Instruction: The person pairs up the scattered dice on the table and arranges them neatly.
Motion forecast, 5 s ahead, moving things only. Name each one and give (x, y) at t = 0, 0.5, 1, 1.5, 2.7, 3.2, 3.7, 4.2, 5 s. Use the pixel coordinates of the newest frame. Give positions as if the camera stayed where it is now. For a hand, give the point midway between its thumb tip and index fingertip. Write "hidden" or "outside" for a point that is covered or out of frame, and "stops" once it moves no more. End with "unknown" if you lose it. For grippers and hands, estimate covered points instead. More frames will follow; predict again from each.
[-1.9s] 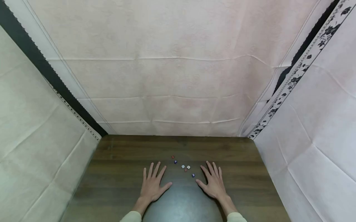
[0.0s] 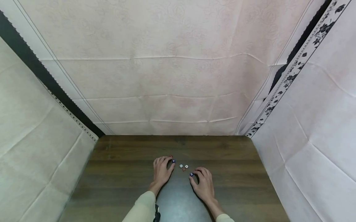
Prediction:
blue die: (191, 175) (191, 175) (192, 175) (192, 176) (185, 182) stops
blue die: (174, 161) (174, 161) (174, 161) (173, 161) (174, 161) (174, 161) (173, 162) (172, 172) (178, 181)
left hand: (173, 161) (173, 161) (173, 161) (173, 161) (173, 161) (173, 161) (172, 163) (172, 173) (177, 182)
right hand: (190, 175) (191, 175) (191, 175) (191, 177) (184, 182) stops

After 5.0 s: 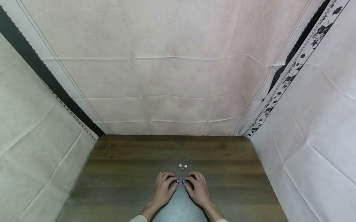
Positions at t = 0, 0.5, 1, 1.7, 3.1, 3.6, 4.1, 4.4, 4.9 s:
right hand: (182, 182) (182, 182) (183, 182) (183, 182) (187, 167) (185, 167) (185, 168) (186, 167) (188, 168)

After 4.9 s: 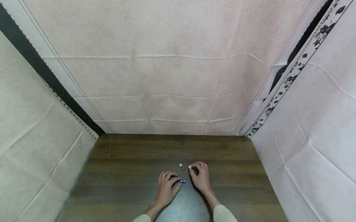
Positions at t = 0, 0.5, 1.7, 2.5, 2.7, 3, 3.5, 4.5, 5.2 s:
white die: (190, 166) (190, 171) (184, 174) stops
left hand: (181, 182) (180, 182) (180, 182) (180, 182) (180, 181) (178, 180) (174, 169) (178, 165) (180, 166)
right hand: (189, 168) (190, 172) (183, 175) stops

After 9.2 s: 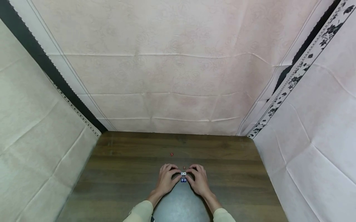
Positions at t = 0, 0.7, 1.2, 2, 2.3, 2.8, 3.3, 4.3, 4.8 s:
left hand: (181, 175) (181, 175) (180, 175) (181, 174) (181, 175) (180, 174) (176, 169) (171, 154) (171, 154)

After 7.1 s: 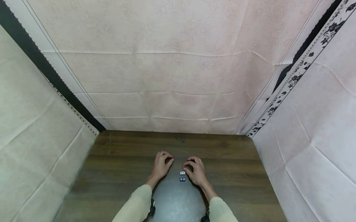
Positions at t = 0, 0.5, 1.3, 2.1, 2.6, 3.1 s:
red die: (173, 158) (178, 163) (181, 166) stops
left hand: (172, 159) (177, 164) (180, 167) stops

